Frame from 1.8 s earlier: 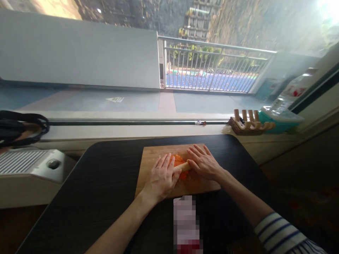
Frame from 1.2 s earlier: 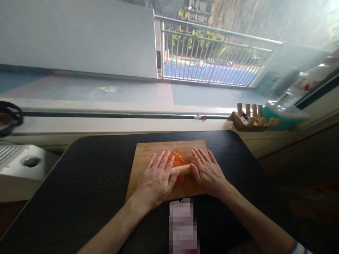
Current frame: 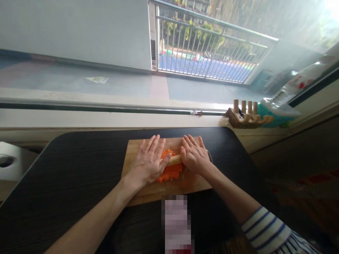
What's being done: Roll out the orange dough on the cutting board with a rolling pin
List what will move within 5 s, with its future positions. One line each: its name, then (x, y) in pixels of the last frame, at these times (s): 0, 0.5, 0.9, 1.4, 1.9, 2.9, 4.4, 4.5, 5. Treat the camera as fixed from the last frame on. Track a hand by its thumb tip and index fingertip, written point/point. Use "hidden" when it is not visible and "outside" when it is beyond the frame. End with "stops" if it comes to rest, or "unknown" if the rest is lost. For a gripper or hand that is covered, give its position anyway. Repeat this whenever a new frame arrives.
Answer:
wooden rolling pin: (175, 160) (173, 156) (176, 165) (174, 162) (172, 154) (173, 157) (168, 159) (167, 161) (167, 157)
left hand: (169, 156)/(164, 140) (167, 145)/(162, 133) (169, 159)/(165, 144) (168, 152)/(164, 139) unknown
right hand: (183, 147)/(182, 138) (181, 143)/(181, 134) (183, 158)/(184, 145) (181, 155)/(182, 144) (179, 143)/(180, 134) (191, 149)/(191, 152) (180, 152)/(178, 143) (179, 156)/(177, 146) (180, 150)/(178, 141)

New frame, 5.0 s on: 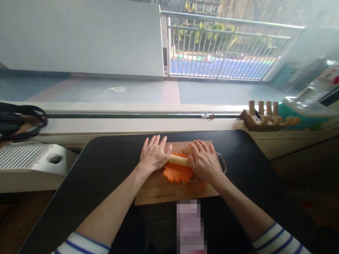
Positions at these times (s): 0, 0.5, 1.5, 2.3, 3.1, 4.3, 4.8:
wooden rolling pin: (179, 160) (179, 161) (180, 156) (179, 155) (179, 156) (177, 153) (176, 152)
left hand: (170, 146)/(165, 137) (169, 147)/(166, 139) (167, 147)/(164, 140) (165, 149)/(163, 142) (166, 153)/(163, 145) (163, 151)/(160, 143) (161, 148)/(159, 141)
right hand: (191, 154)/(190, 145) (191, 154)/(189, 147) (191, 147)/(187, 139) (188, 141)/(183, 133) (185, 142)/(181, 135) (178, 135)/(175, 129) (175, 134)/(174, 130)

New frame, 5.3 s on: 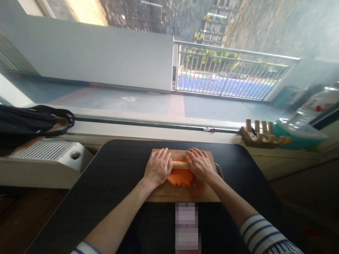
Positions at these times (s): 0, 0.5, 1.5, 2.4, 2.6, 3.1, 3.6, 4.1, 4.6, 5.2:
wooden rolling pin: (180, 165) (181, 171) (185, 183) (185, 182) (185, 184) (184, 175) (186, 180) (181, 179) stops
left hand: (171, 160)/(172, 153) (172, 177)/(171, 169) (178, 187)/(172, 179) (176, 174)/(173, 162) (177, 173)/(174, 159) (175, 166)/(173, 155) (178, 174)/(173, 162) (171, 185)/(170, 177) (173, 185)/(171, 178) (170, 181)/(172, 176)
right hand: (189, 158)/(186, 152) (191, 174)/(189, 168) (197, 181)/(194, 177) (196, 174)/(195, 165) (198, 179)/(197, 168) (194, 163)/(193, 155) (195, 171)/(194, 164) (195, 169)/(197, 175) (194, 164)/(195, 169) (197, 170)/(198, 177)

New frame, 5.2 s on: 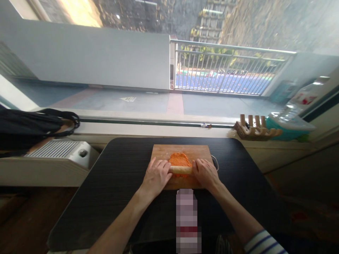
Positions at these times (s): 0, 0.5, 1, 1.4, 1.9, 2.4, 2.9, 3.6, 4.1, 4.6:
wooden rolling pin: (181, 170) (185, 171) (184, 169) (183, 171) (185, 175) (186, 180) (184, 181) (180, 167) stops
left hand: (170, 172)/(172, 167) (182, 176)/(175, 166) (173, 160)/(170, 154) (173, 161)/(169, 152) (175, 164)/(173, 154) (176, 174)/(173, 160) (175, 182)/(173, 178) (168, 162)/(166, 166) (163, 167)/(162, 170) (169, 169)/(165, 171)
right hand: (194, 162)/(195, 168) (195, 156)/(195, 159) (193, 152)/(191, 149) (196, 159)/(193, 154) (198, 168)/(197, 161) (199, 178)/(198, 173) (201, 171)/(201, 178) (191, 156)/(188, 153) (185, 149)/(183, 149) (188, 150)/(186, 151)

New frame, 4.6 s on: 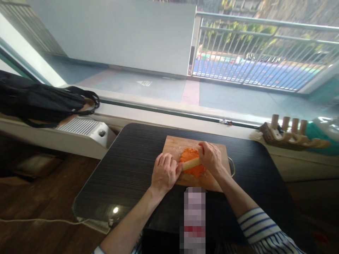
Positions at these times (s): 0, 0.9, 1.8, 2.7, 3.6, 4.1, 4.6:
wooden rolling pin: (190, 164) (183, 167) (182, 165) (182, 160) (181, 156) (182, 154) (183, 151)
left hand: (181, 164)/(176, 165) (172, 161)/(168, 153) (171, 155)/(168, 146) (172, 149)/(169, 139) (174, 142)/(173, 133) (176, 137)/(176, 130) (180, 131)/(179, 126)
right hand: (202, 147)/(199, 147) (192, 148)/(190, 144) (193, 147)/(192, 143) (193, 146)/(192, 143) (193, 145)/(192, 141) (193, 144)/(192, 140) (196, 141)/(194, 137)

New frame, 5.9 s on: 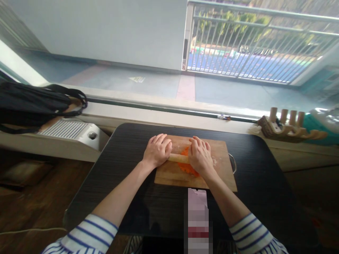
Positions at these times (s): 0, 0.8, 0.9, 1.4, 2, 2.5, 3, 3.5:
wooden rolling pin: (179, 158) (186, 158) (186, 159) (186, 163) (187, 165) (188, 169) (187, 170) (187, 173)
left hand: (169, 144)/(170, 141) (173, 154)/(172, 151) (172, 152)/(171, 147) (177, 158)/(173, 145) (179, 164)/(175, 149) (181, 170)/(176, 155) (182, 173)/(178, 158) (182, 177)/(179, 163)
right hand: (191, 145)/(189, 140) (195, 141)/(193, 139) (193, 142)/(192, 137) (193, 147)/(192, 139) (196, 152)/(193, 142) (199, 157)/(196, 145) (200, 160)/(198, 146) (202, 166)/(203, 151)

